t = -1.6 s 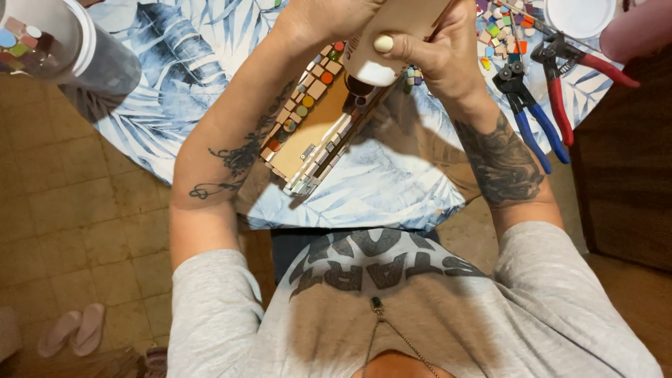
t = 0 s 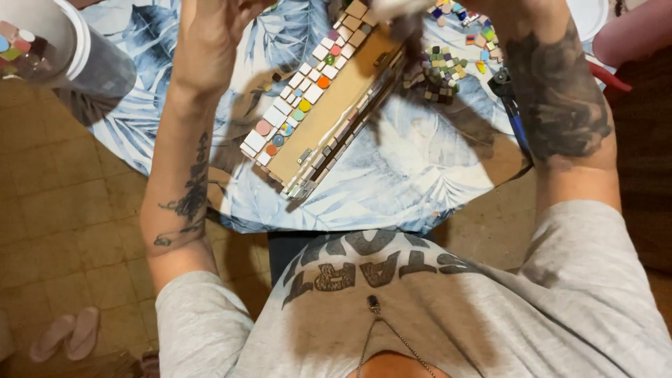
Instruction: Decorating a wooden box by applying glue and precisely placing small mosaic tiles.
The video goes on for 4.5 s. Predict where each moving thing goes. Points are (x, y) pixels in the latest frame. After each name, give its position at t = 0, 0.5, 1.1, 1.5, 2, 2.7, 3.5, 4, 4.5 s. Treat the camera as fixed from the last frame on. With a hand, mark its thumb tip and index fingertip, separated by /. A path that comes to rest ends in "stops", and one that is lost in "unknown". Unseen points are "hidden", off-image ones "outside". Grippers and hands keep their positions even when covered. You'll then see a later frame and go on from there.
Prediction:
white glue bottle: hidden (518, 20) (543, 33) (533, 8) stops
small green mosaic tile: hidden hidden hidden hidden hidden (361, 170) (298, 222) (273, 194) (270, 196)

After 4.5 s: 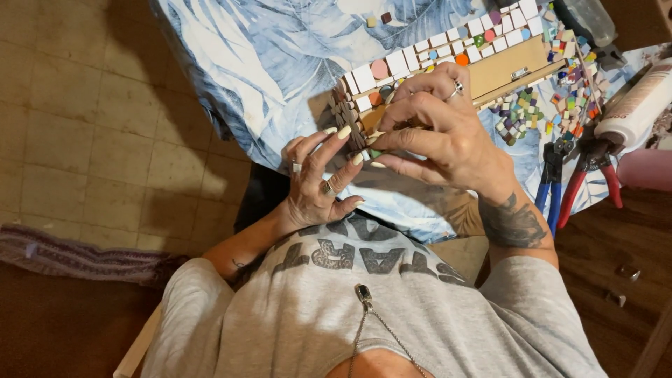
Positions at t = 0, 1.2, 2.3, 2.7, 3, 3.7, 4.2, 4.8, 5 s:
left hand: (361, 202)/(361, 159) (358, 200)/(362, 158) (358, 199)/(363, 157) (356, 200)/(363, 157) (345, 197)/(344, 147) (354, 207)/(362, 156) (355, 205)/(342, 132) (376, 195)/(365, 128) (372, 195)/(366, 130)
right hand: (374, 162)/(380, 141) (374, 162)/(375, 139) (370, 161)/(367, 140) (371, 160)/(368, 136) (372, 160)/(373, 138) (485, 123)/(488, 115) (594, 143)/(575, 154) (519, 147)/(530, 139) (517, 139)/(530, 135)

